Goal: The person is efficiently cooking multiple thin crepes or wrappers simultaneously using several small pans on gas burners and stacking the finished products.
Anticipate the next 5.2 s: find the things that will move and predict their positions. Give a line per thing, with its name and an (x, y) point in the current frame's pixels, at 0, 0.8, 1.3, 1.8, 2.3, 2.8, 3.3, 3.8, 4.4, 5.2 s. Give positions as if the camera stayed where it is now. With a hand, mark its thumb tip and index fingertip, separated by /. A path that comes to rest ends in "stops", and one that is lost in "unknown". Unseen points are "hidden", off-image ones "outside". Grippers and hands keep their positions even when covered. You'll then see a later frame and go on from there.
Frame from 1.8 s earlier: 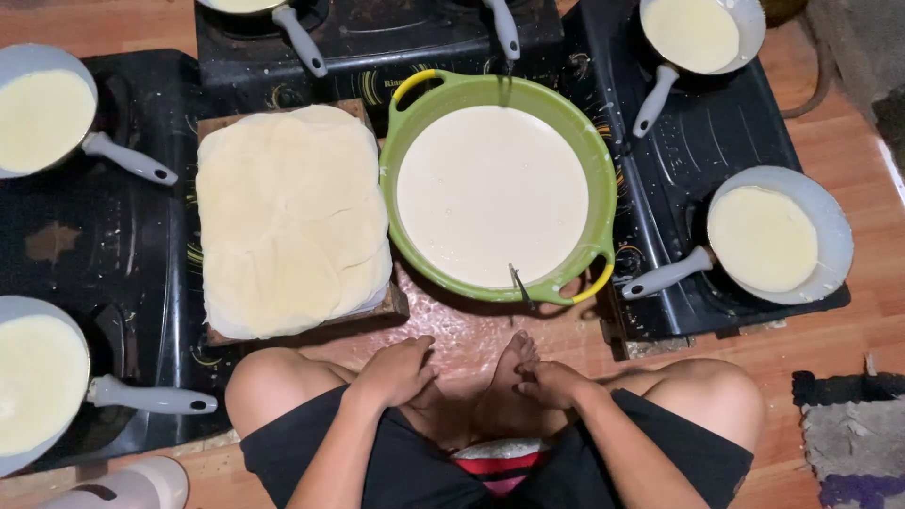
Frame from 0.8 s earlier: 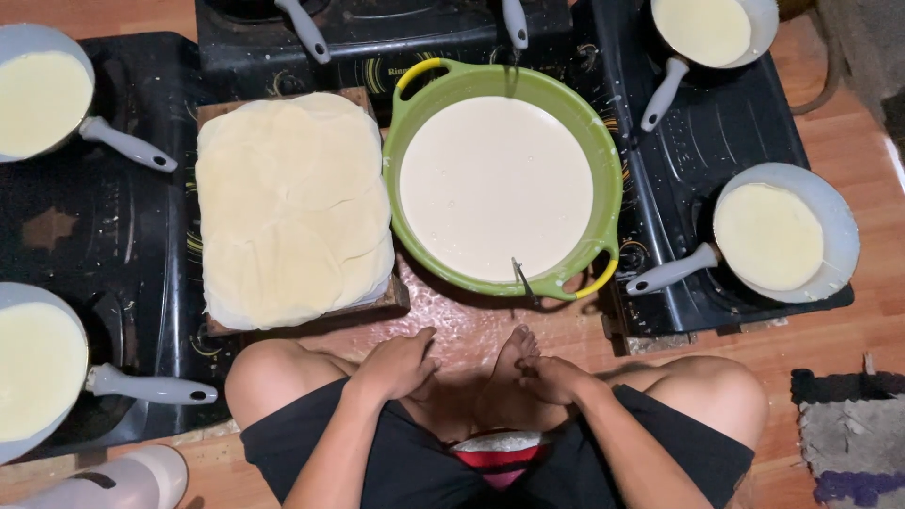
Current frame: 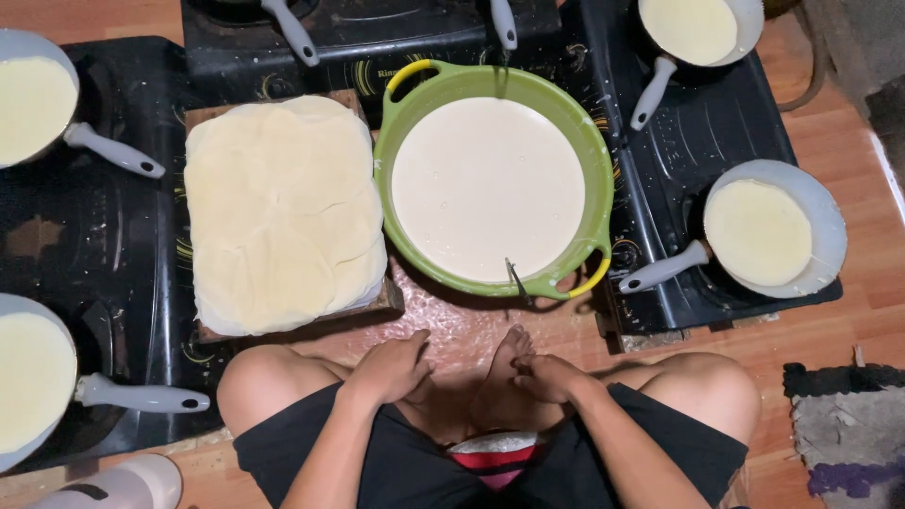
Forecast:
left hand: (427, 363)/(425, 337) (420, 351)/(406, 320) (421, 350)/(408, 320) (421, 352)/(411, 320) (422, 355)/(416, 326) stops

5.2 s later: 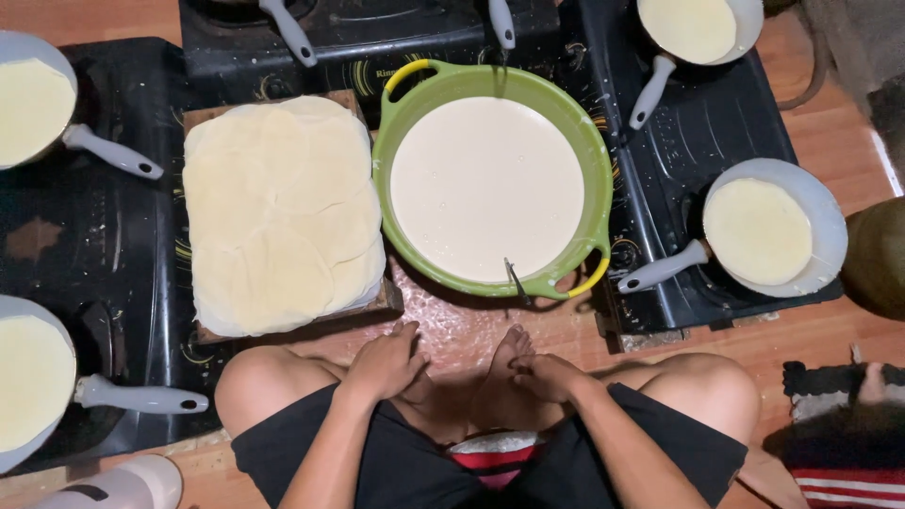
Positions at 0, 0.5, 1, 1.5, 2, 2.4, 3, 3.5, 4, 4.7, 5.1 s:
right hand: (515, 379)/(511, 373) (517, 381)/(512, 373) (517, 378)/(512, 373) (517, 377)/(517, 374) (514, 377)/(512, 377) (513, 378)/(508, 378) (517, 379)/(510, 380) (516, 378)/(517, 384) (518, 377)/(528, 389) (516, 376)/(511, 372) (515, 375)/(510, 374)

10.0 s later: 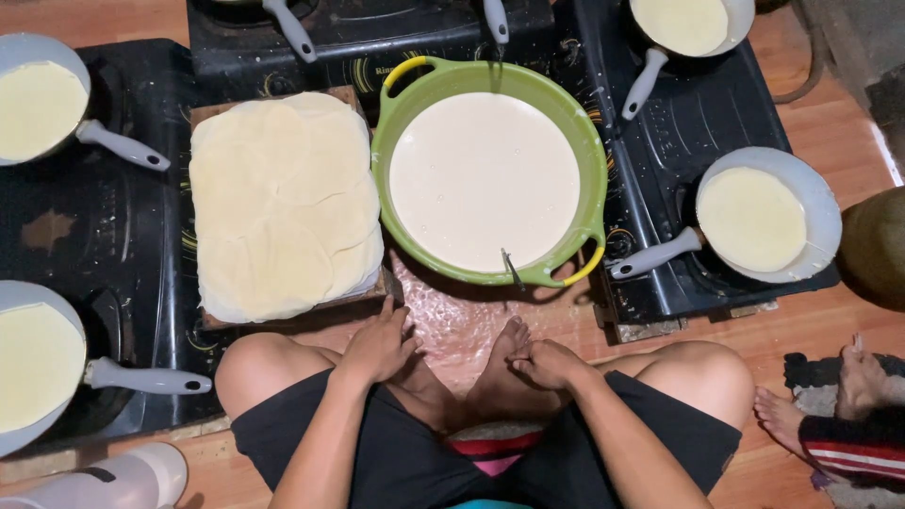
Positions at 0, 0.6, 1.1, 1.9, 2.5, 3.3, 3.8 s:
gray frying pan: (768, 215) (768, 215) (768, 215) (768, 215) (768, 215) (865, 170) (758, 200)
thin round crepe: (751, 219) (751, 219) (751, 219) (751, 219) (751, 219) (842, 175) (743, 206)
right hand: (513, 363)/(511, 366) (514, 365)/(511, 369) (513, 365)/(512, 372) (514, 365)/(506, 365) (681, 254)/(677, 264) (770, 253)/(744, 263) (700, 262)/(685, 275)

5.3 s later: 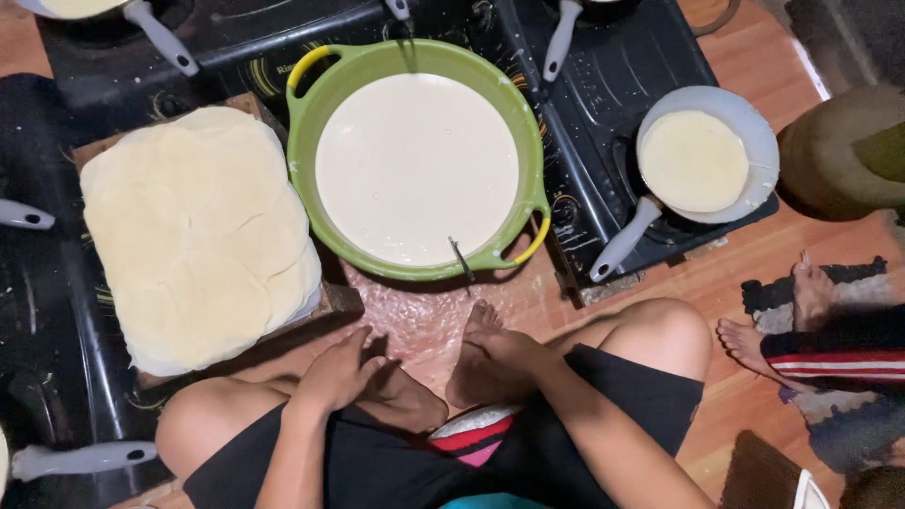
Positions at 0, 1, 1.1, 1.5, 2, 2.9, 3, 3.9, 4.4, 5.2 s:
gray frying pan: (707, 154) (707, 154) (707, 154) (707, 154) (707, 154) (702, 158) (703, 157) (388, 142) (187, 250) (638, 115)
thin round crepe: (693, 161) (693, 161) (693, 161) (693, 161) (693, 161) (687, 165) (689, 165) (402, 151) (333, 209) (248, 280)
left hand: (379, 361)/(368, 331) (378, 363)/(368, 335) (378, 363)/(368, 335) (377, 363)/(368, 334) (378, 363)/(369, 334) (382, 360)/(372, 331) (381, 360)/(371, 332) (368, 372)/(362, 343) (367, 385)/(358, 358) (387, 379)/(387, 358)
right hand: (470, 364)/(469, 344) (471, 358)/(468, 354) (472, 358)/(469, 354) (474, 356)/(467, 352) (641, 244)/(648, 234) (645, 227)/(618, 228) (645, 227)/(619, 227) (452, 276)/(442, 258) (356, 304)/(335, 277) (575, 236)/(573, 226)

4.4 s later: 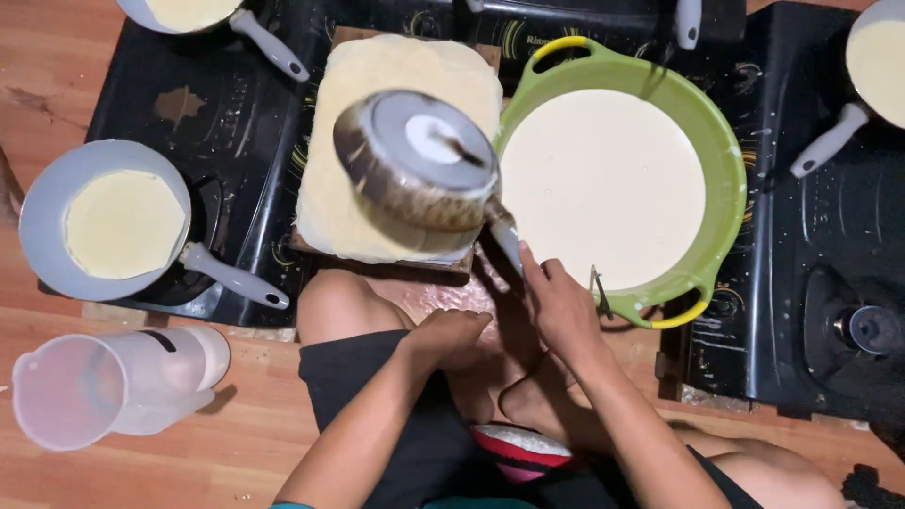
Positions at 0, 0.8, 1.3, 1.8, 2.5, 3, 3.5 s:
gray frying pan: (417, 158) outside outside outside stops
gray frying pan: (884, 68) (884, 68) (884, 68) (884, 68) (884, 68) outside outside
thin round crepe: (525, 181) (406, 200) stops
left hand: (481, 355)/(480, 325) (516, 364)/(518, 344) (762, 332)/(760, 321) (758, 306)/(750, 305) (749, 319)/(744, 295) (615, 363)/(625, 357) (547, 383)/(544, 358)
right hand: (530, 285)/(522, 250) (780, 343)/(781, 332) (845, 364)/(846, 368) outside outside (904, 140)/(890, 131) (843, 188)/(820, 177)

